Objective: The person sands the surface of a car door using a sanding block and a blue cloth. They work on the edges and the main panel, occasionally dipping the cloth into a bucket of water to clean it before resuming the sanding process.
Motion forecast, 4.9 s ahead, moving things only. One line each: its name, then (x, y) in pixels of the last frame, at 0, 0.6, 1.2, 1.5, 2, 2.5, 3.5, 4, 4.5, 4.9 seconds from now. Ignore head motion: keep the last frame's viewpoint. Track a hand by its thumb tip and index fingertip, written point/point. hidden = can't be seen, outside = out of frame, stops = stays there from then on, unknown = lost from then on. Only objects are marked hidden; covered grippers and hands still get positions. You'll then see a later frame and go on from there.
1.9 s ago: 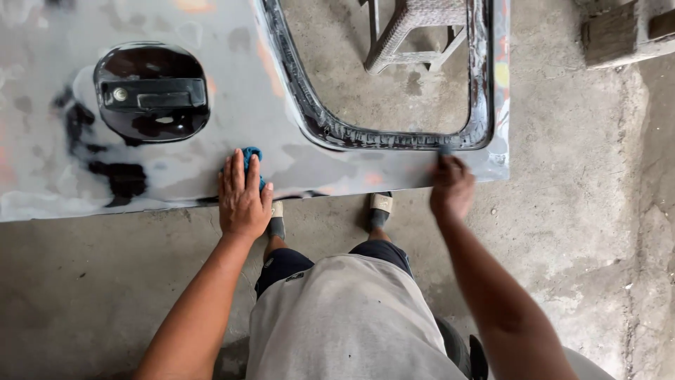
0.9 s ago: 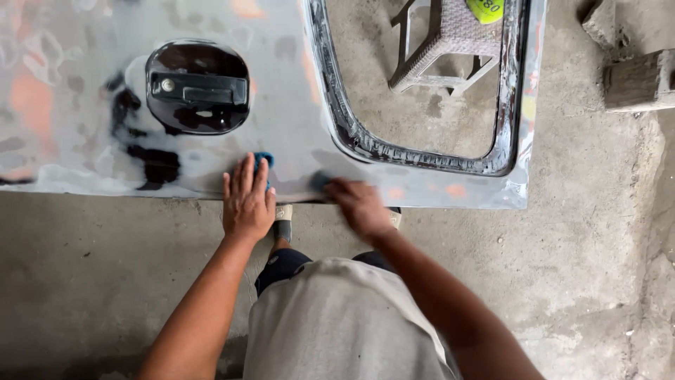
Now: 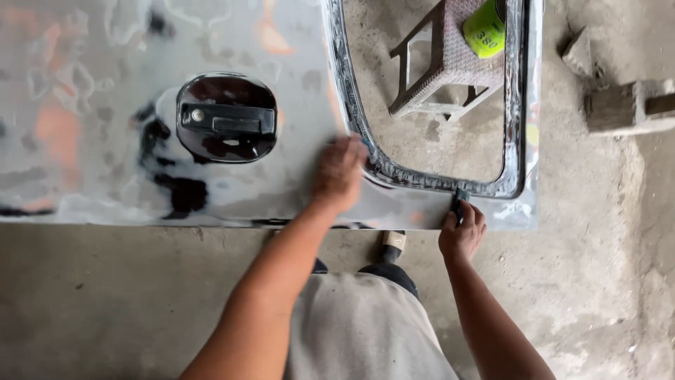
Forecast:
blue cloth: (320, 191) (244, 172) (234, 182) (232, 177) (233, 179) (233, 180) (229, 174) (199, 178) (203, 177) (246, 172)
dark sanding block: (459, 204) (359, 189) (291, 201) (406, 194) (411, 193) (409, 192) (338, 137) (332, 141) (331, 177) (287, 202)
left hand: (354, 170)/(360, 148) (261, 203)/(250, 175) (246, 198)/(235, 166) (244, 200)/(233, 169) (248, 203)/(234, 171) (248, 201)/(234, 170) (247, 202)/(234, 171) (220, 206)/(205, 176) (220, 202)/(203, 172) (258, 197)/(245, 165)
right hand: (450, 214)/(461, 200) (367, 214)/(362, 192) (310, 220)/(296, 202) (403, 209)/(408, 194) (401, 207)/(410, 191) (402, 208)/(409, 191) (342, 157)/(342, 137) (331, 168)/(329, 147) (334, 197)/(334, 179) (314, 217)/(306, 198)

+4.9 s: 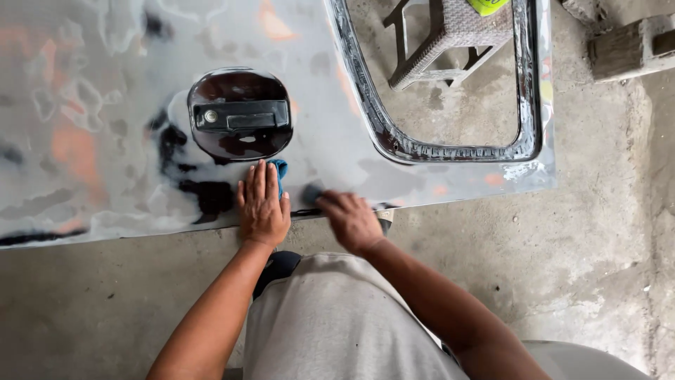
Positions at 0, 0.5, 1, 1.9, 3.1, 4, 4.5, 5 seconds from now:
blue cloth: (275, 173) (277, 175) (277, 177) (274, 178) (356, 181) (356, 181) (356, 181) (344, 195)
dark sanding block: (315, 196) (402, 179) (460, 175) (292, 198) (297, 175) (301, 182) (305, 189) (273, 171)
left hand: (286, 196)/(270, 166) (286, 197)/(271, 166) (285, 198)/(271, 167) (279, 199)/(267, 168) (283, 185)/(284, 168) (305, 203)/(287, 173) (301, 195)/(297, 179) (271, 189)/(271, 170)
right hand: (343, 208)/(333, 191) (404, 200)/(402, 182) (451, 187)/(457, 171) (311, 215)/(296, 199) (299, 192)/(303, 167) (316, 187)/(308, 178) (314, 189)/(308, 185) (339, 196)/(346, 167)

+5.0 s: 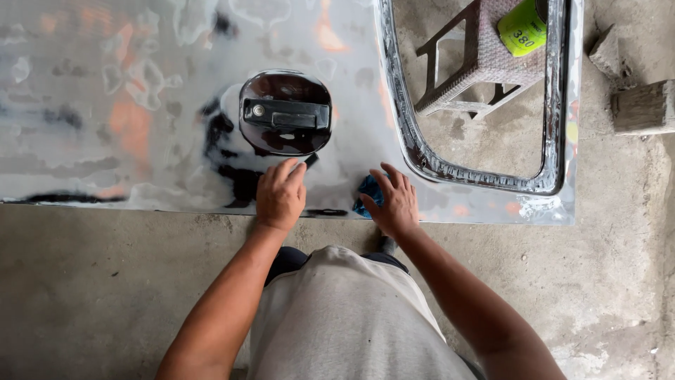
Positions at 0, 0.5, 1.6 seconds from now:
blue cloth: (370, 195) (407, 183) (443, 203)
dark sanding block: (305, 165) (256, 168) (377, 215)
left hand: (300, 181)/(303, 164) (262, 189)/(258, 170) (360, 220)/(368, 207)
right hand: (363, 197)/(373, 170) (386, 194)/(409, 166) (431, 203)/(451, 185)

